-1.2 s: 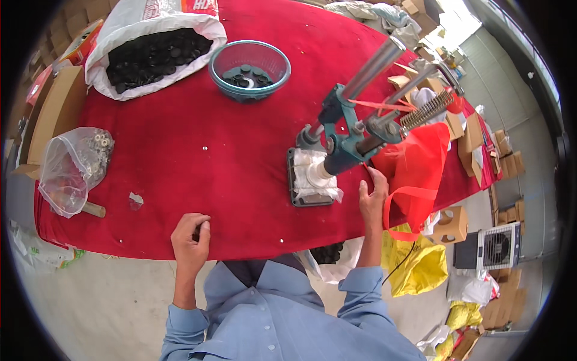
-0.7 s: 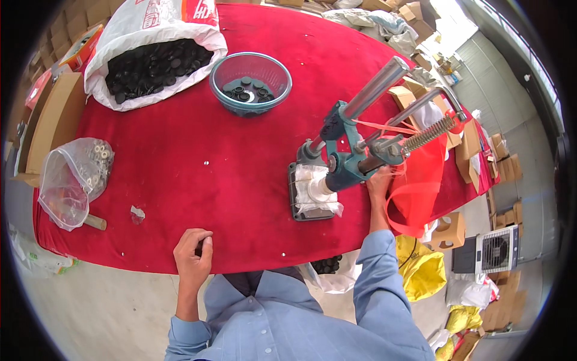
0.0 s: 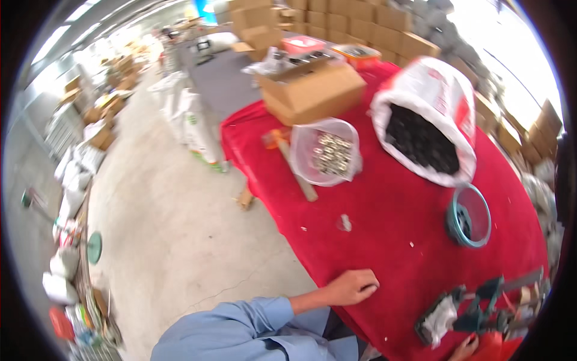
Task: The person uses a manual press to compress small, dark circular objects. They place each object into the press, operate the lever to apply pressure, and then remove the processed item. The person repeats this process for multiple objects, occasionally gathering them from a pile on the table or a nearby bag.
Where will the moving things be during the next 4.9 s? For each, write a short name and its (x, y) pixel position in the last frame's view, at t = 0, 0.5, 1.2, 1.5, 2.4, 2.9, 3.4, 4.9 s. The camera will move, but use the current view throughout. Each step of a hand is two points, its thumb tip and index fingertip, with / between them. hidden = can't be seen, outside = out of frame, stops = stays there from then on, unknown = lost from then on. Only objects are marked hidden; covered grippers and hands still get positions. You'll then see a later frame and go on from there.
blue plastic basket with black discs: (469, 217) (469, 217) (469, 217) (469, 217) (470, 214) (484, 233) stops
left hand: (374, 289)/(377, 286) (376, 288)/(377, 285) (375, 289)/(377, 287) (380, 272)/(384, 267) (455, 206)/(451, 199) (424, 181)/(426, 171) (423, 177)/(424, 175) (410, 144)/(396, 125)
right hand: (473, 339)/(477, 338) (464, 341)/(468, 339) (411, 344)/(415, 338) (409, 340)/(412, 334) (395, 338)/(399, 332) (396, 337)/(400, 330) (397, 336)/(401, 330) (444, 151)/(454, 150)

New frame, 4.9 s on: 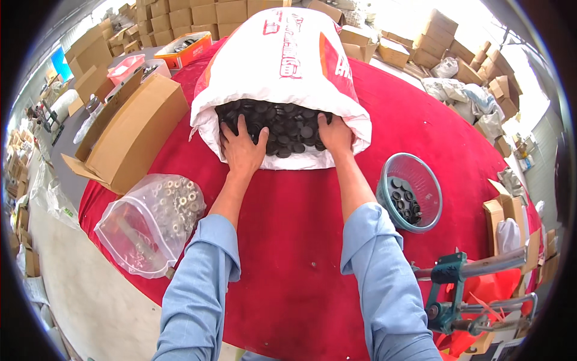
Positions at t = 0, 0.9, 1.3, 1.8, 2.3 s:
handful of black discs: hidden (293, 138) (297, 143) (301, 148) (303, 153)
left hand: (266, 131)/(240, 114) (290, 138)/(274, 115) (295, 137)/(284, 122) (298, 137)/(288, 123) (298, 137)/(289, 125)
right hand: (318, 115)/(332, 107) (300, 132)/(309, 120) (306, 134)/(315, 125) (313, 133)/(313, 122) (314, 132)/(313, 118)

